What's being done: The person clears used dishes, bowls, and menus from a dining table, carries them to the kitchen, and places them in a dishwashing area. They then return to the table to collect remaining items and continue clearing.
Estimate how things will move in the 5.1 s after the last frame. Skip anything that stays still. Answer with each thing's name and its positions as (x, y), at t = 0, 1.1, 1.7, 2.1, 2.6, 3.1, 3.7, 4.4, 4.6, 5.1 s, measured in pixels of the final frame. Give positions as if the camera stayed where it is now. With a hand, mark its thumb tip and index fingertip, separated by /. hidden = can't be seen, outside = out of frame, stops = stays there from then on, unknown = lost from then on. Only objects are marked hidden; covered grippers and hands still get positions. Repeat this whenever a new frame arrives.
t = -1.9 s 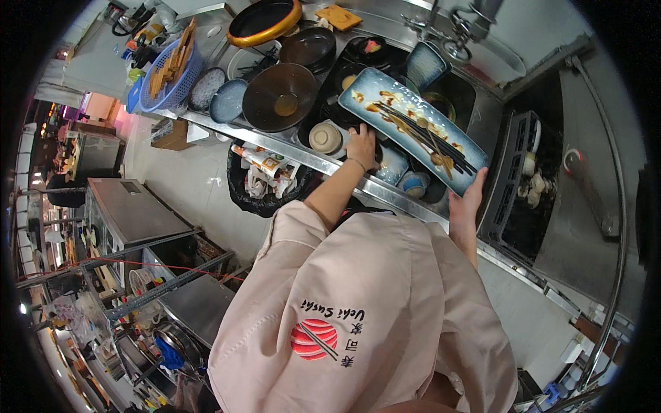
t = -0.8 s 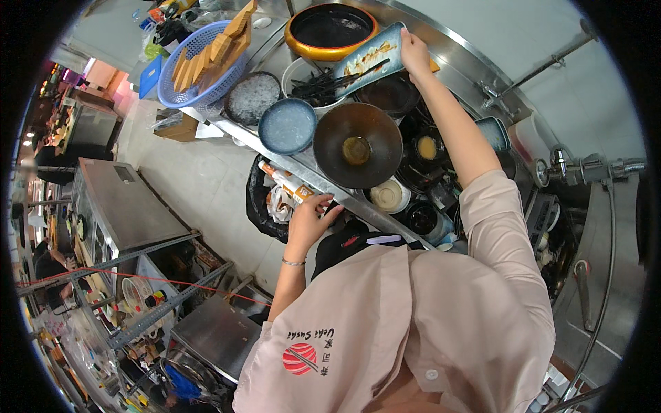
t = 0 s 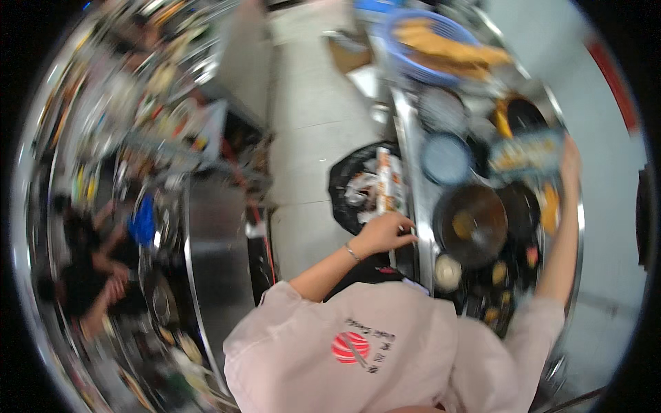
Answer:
blue rectangular plate: (525, 155) (551, 226) (513, 382) (546, 353) (555, 325) (536, 305) (531, 295) (535, 305) stops
left hand: (417, 240)/(412, 228) (463, 192)/(470, 182) (542, 302)/(549, 303) (532, 293)/(546, 290) (530, 289)/(542, 285) (522, 313)/(532, 306) (483, 318)/(508, 302) (397, 284)/(404, 263) (379, 281)/(383, 257) (286, 236)/(285, 218)
right hand: (560, 140)/(559, 132) (573, 273)/(568, 267) outside (553, 369)/(553, 366) (568, 326)/(567, 323) (549, 296)/(549, 293) (549, 291)/(549, 288) (554, 311)/(559, 309) (508, 322)/(510, 320) (371, 239)/(382, 225)

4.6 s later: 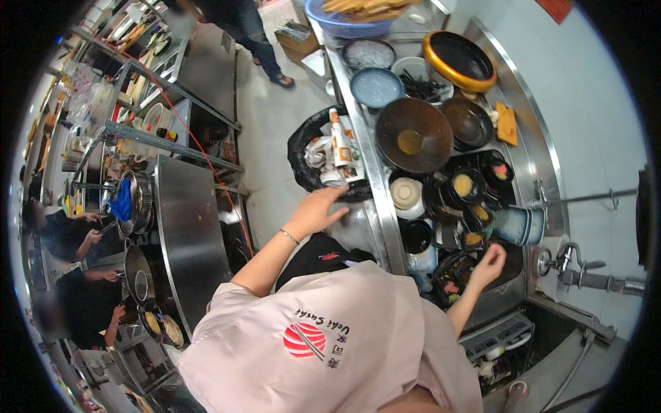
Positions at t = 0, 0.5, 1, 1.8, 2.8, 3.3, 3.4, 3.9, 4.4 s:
left hand: (343, 213)/(342, 190) (254, 192)/(252, 179) (208, 135)/(208, 127) (176, 77)/(175, 75) (199, 13)/(198, 15) outside outside outside outside
right hand: (495, 244)/(497, 243) (325, 172)/(335, 160) (229, 146)/(235, 138) (208, 75)/(215, 72) (242, 8)/(246, 10) (294, 3)/(295, 5) outside/(295, 2) outside outside

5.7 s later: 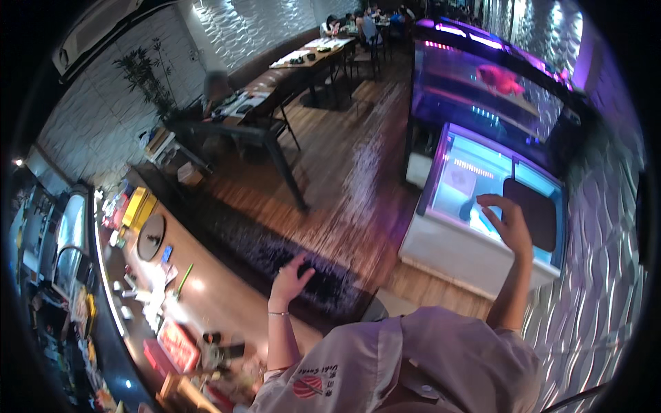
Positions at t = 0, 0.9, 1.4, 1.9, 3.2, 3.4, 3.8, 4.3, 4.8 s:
left hand: (316, 272)/(308, 254) (289, 101)/(280, 98) (342, 70)/(339, 66) (339, 51)/(338, 51) (334, 58)/(329, 62) (335, 56)/(331, 59) (326, 53)/(325, 54) (312, 56)/(307, 57) (309, 55)/(308, 58)
right hand: (485, 218)/(484, 206) (361, 110)/(361, 112) (383, 85)/(386, 88) (392, 89)/(393, 91) (351, 43)/(352, 46) (348, 45)/(349, 49) (345, 45)/(346, 48) (338, 49)/(335, 48) (328, 46)/(328, 46)

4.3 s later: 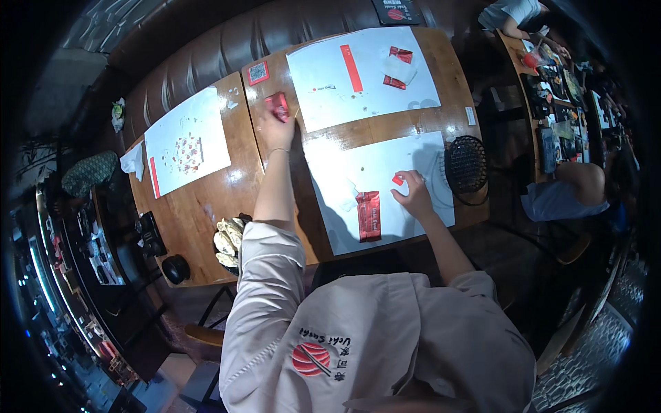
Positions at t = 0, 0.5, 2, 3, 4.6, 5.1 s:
white paper placemat: (380, 189) (380, 189) (380, 189) (350, 203) (171, 140) (162, 127)
white paper placemat with red strip: (362, 76) (362, 74) (378, 174) (351, 191) (156, 146) (152, 132)
red wet-wipe wrapper: (277, 106) (332, 108) (353, 209) (348, 217) (194, 186) (176, 162)
small red wrapper scrap: (398, 180) (389, 193) hidden hidden hidden hidden
left hand: (293, 116)/(270, 108) (299, 91)/(291, 95) (321, 200)/(314, 193) (321, 198)/(311, 189) (128, 164)/(119, 158) (133, 155)/(133, 156)
right hand: (395, 192)/(399, 175) (425, 103)/(435, 95) (419, 191)/(426, 179) (397, 201)/(402, 190) (177, 134)/(180, 128) (167, 125)/(173, 118)

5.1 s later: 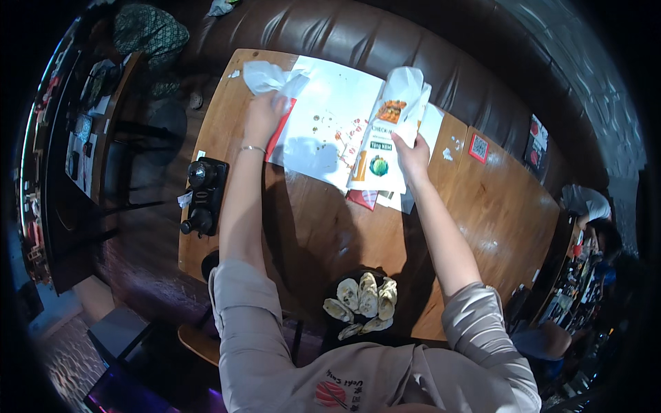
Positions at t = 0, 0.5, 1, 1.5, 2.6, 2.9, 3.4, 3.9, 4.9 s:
white paper placemat: (390, 134) (401, 136) (429, 155) hidden hidden hidden hidden hidden hidden
white paper placemat with red strip: (389, 134) (403, 137) (431, 156) hidden hidden hidden hidden hidden hidden
stained paper placemat: (333, 124) (340, 129) (388, 135) (372, 137) (403, 178) (450, 223) (521, 316) (489, 315) (516, 314)
red wet-wipe wrapper: (362, 198) (375, 201) (384, 207) (394, 214) hidden hidden hidden hidden hidden
crumpled white napkin: (271, 78) (321, 90) hidden hidden hidden hidden hidden hidden hidden
left hand: (286, 102)/(278, 99) (288, 132)/(267, 132) (415, 180)/(412, 165) (391, 174)/(383, 159) (436, 207)/(397, 182) (488, 270)/(481, 261) (536, 360)/(534, 351) (514, 352)/(517, 343) (531, 364)/(531, 356)
right hand: (391, 136)/(400, 133) (410, 158)/(442, 155) (422, 152)/(428, 147) (398, 149)/(393, 140) (413, 212)/(426, 199) (476, 294)/(484, 269) (523, 387)/(530, 385) (509, 374)/(511, 372) (522, 376)/(526, 360)

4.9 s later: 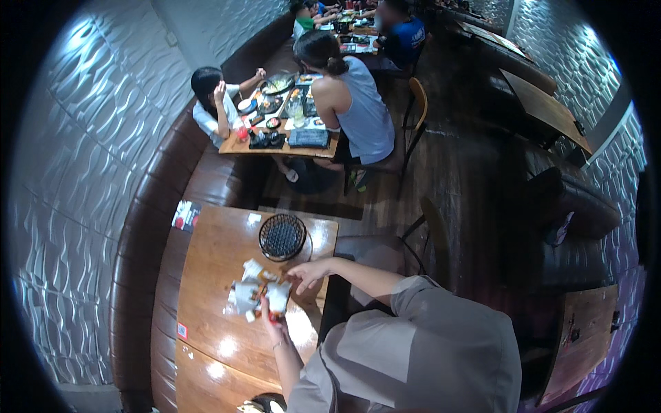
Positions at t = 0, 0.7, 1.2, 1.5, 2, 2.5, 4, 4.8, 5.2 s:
stained paper placemat: (260, 294) (272, 383) outside outside outside outside outside outside outside
black woven basket: (283, 236) (264, 289) outside outside outside outside outside outside outside
black plate of oyster shells: (264, 406) (264, 406) (264, 406) (264, 406) outside outside outside outside outside
left hand: (262, 303)/(263, 293) (272, 388)/(270, 381) outside outside outside outside outside outside outside
right hand: (294, 289)/(287, 277) (272, 297)/(271, 299) outside outside outside outside outside outside outside

